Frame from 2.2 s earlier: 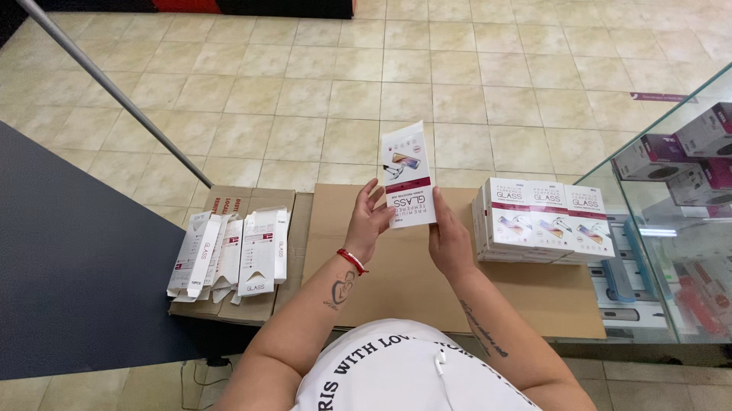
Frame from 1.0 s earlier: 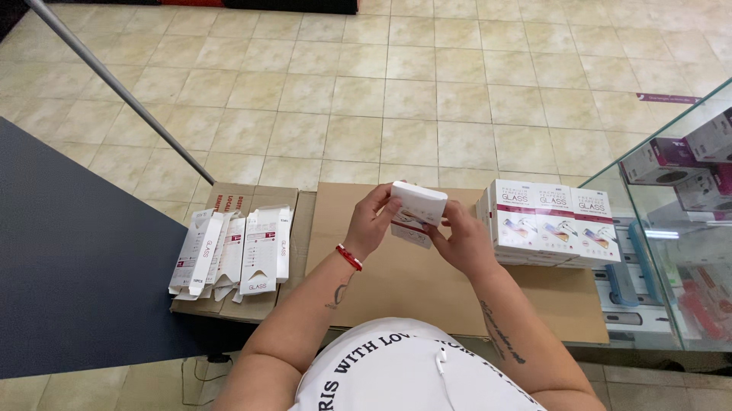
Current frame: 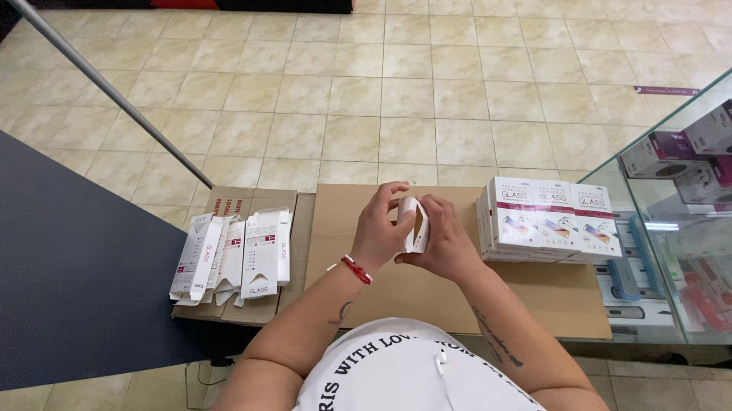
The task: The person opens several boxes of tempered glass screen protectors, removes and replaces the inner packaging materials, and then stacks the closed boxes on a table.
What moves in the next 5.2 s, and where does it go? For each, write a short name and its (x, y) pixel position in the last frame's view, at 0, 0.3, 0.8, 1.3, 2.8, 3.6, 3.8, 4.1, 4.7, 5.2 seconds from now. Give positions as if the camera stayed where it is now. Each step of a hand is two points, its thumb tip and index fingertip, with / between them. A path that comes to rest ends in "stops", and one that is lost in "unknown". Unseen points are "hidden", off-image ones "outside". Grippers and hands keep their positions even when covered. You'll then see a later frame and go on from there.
white tempered glass box with magenta stripe: (416, 225) (420, 226) (418, 224) (417, 217) (429, 213) (397, 206) (396, 205) (413, 204) (515, 224) (609, 222)
left hand: (410, 213)/(406, 190) (411, 216)/(414, 195) (408, 226)/(413, 196) (410, 220)/(414, 195) (392, 209)/(381, 200) (363, 204)/(356, 187) (364, 200)/(331, 187) (418, 218)/(384, 192) (509, 243)/(494, 224) (537, 244)/(538, 226)
right hand: (399, 262)/(418, 202) (401, 257)/(421, 196) (400, 252)/(424, 189) (397, 246)/(424, 183) (402, 237)/(454, 185) (446, 221)/(450, 195) (440, 229)/(444, 206) (433, 250)/(444, 234) (491, 271)/(537, 251) (580, 257)/(617, 243)

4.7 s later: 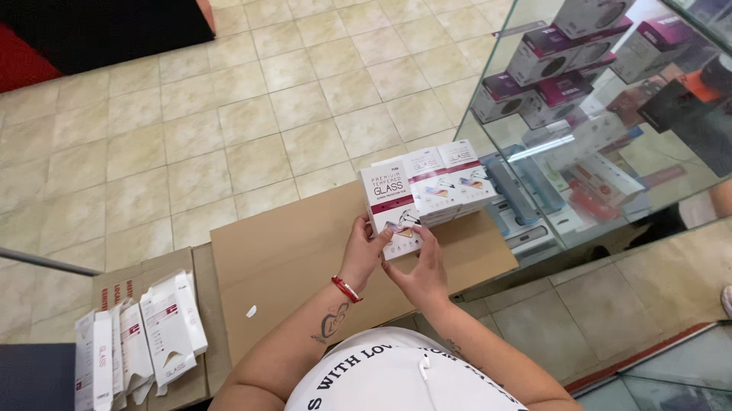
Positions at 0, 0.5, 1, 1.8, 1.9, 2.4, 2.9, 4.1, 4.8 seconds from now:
white tempered glass box with magenta stripe: (392, 209) (472, 175) (469, 166) stops
white tempered glass box with magenta stripe: (170, 330) (170, 330) (170, 330) (170, 330) (170, 330) (170, 330) (171, 323) (254, 248) (298, 245)
left hand: (392, 228)/(378, 214) (422, 217)/(417, 201) (415, 216)/(419, 208) (407, 215)/(410, 210) (396, 211)/(399, 216) (252, 284)/(271, 298) (142, 362)/(157, 363) (228, 277)/(208, 257) (277, 251)/(265, 222)
right hand: (381, 263)/(415, 227) (458, 216)/(483, 191) (462, 202)/(480, 178) (451, 203)/(476, 167) (434, 206)/(446, 173) (296, 253)/(294, 270) (183, 336)/(195, 308) (263, 269)/(261, 240) (313, 223)/(309, 214)

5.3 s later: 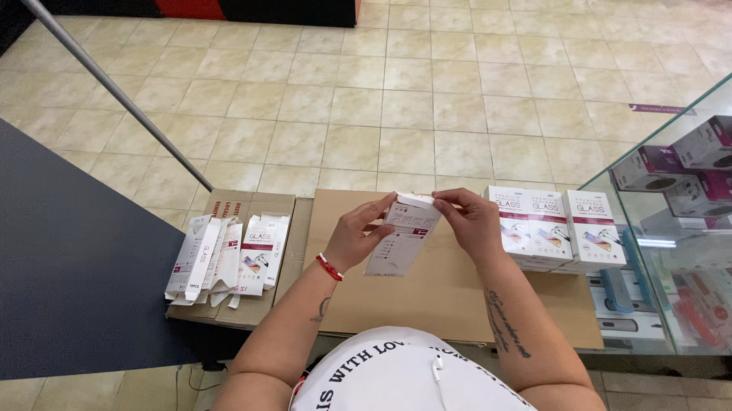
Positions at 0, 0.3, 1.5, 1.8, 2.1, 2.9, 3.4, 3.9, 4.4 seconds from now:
white tempered glass box with magenta stripe: (401, 234) (406, 234) (410, 233) (403, 210) (395, 195) (420, 227) (416, 221) (421, 223) (422, 233)
left hand: (392, 230)/(394, 195) (395, 232)/(397, 191) (400, 228)/(404, 203) (380, 215)/(363, 202) (362, 208)/(344, 207) (405, 225)/(410, 198) (399, 208)/(404, 209) (402, 210)/(399, 213) (412, 221)/(393, 193)
right hand: (435, 201)/(434, 197) (441, 198)/(439, 193) (432, 212)/(426, 204) (441, 208)/(452, 189) (431, 221)/(454, 203) (428, 231)/(432, 207) (424, 234)/(426, 227) (406, 252)/(414, 227) (394, 261)/(410, 202)

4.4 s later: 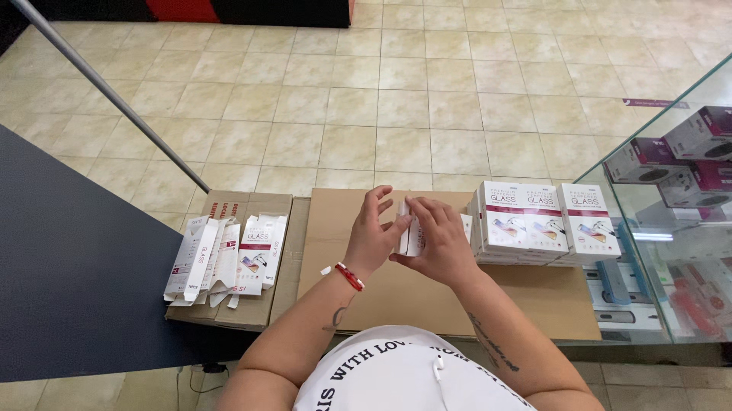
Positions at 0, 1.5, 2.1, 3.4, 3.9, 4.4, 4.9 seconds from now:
white tempered glass box with magenta stripe: (419, 228) (422, 222) (419, 221) (541, 224) (537, 218) (530, 216) (541, 217)
left hand: (408, 216)/(389, 189) (408, 236)/(410, 215) (408, 231)/(406, 204) (523, 253)/(527, 225) (542, 252)/(544, 214) (545, 248)/(543, 216) (487, 236)/(490, 226)
right hand: (392, 257)/(406, 198) (403, 245)/(429, 191) (404, 246)/(427, 198) (534, 253)/(569, 233) (582, 234)/(600, 223) (570, 236)/(578, 225) (541, 217)/(539, 209)

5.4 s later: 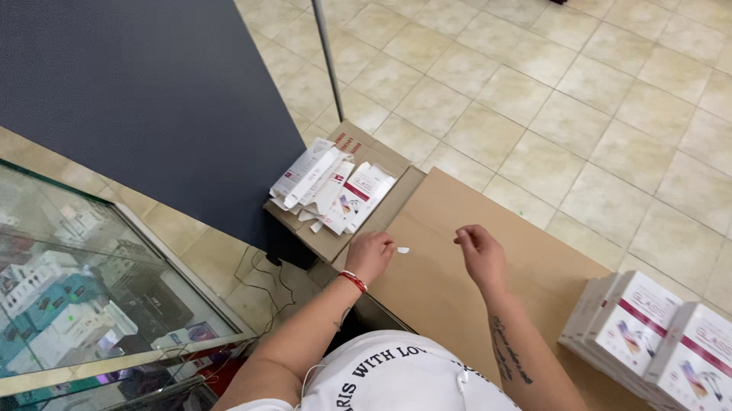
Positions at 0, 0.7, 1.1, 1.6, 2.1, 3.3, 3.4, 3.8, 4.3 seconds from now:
white tempered glass box with red handwriting: (357, 198) (359, 197) (375, 190) (442, 202) (514, 247) (539, 271) (537, 271) (537, 273) (544, 281)
left hand: (394, 245)/(391, 245) (354, 242)/(359, 216) (355, 217)/(358, 193) (416, 202)/(424, 176) (487, 234)/(509, 193) (522, 253)/(550, 229) (522, 253)/(551, 231) (520, 254)/(546, 240) (523, 264)/(552, 256)
right hand: (460, 233)/(457, 233) (371, 209)/(386, 209) (389, 201)/(392, 198) (450, 215)/(452, 200) (520, 266)/(575, 235) (591, 274)/(595, 261) (590, 276)/(591, 262) (587, 282)/(577, 266) (565, 284)/(586, 258)

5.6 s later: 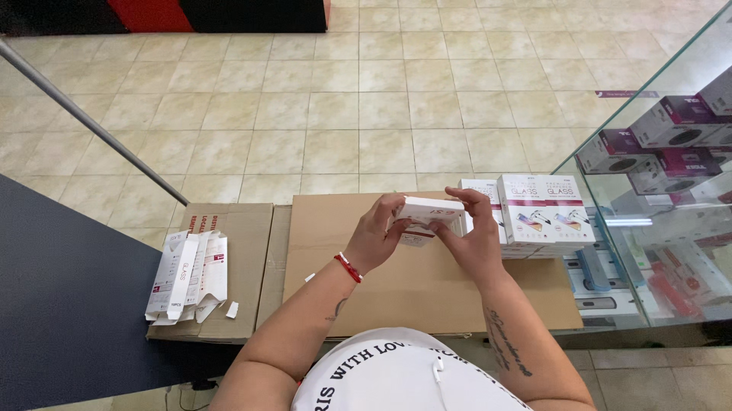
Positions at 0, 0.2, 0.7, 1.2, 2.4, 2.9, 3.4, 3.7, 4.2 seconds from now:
white tempered glass box with red handwriting: (424, 219) (425, 221) (421, 221) (415, 218) (428, 235) (426, 236) (428, 236) (428, 244) (446, 231)
left hand: (408, 221)/(403, 204) (408, 216)/(409, 206) (413, 200)/(407, 202) (404, 203)/(403, 202) (417, 227)/(419, 205) (412, 241)/(406, 196) (418, 238)/(410, 219) (415, 226)/(406, 230) (411, 230)/(417, 235)
right hand: (433, 224)/(456, 190) (439, 225)/(449, 202) (431, 229)/(437, 223) (433, 232)/(435, 228) (399, 267)/(423, 202) (400, 268)/(424, 207) (401, 269)/(423, 206) (402, 275)/(414, 210) (422, 255)/(469, 217)

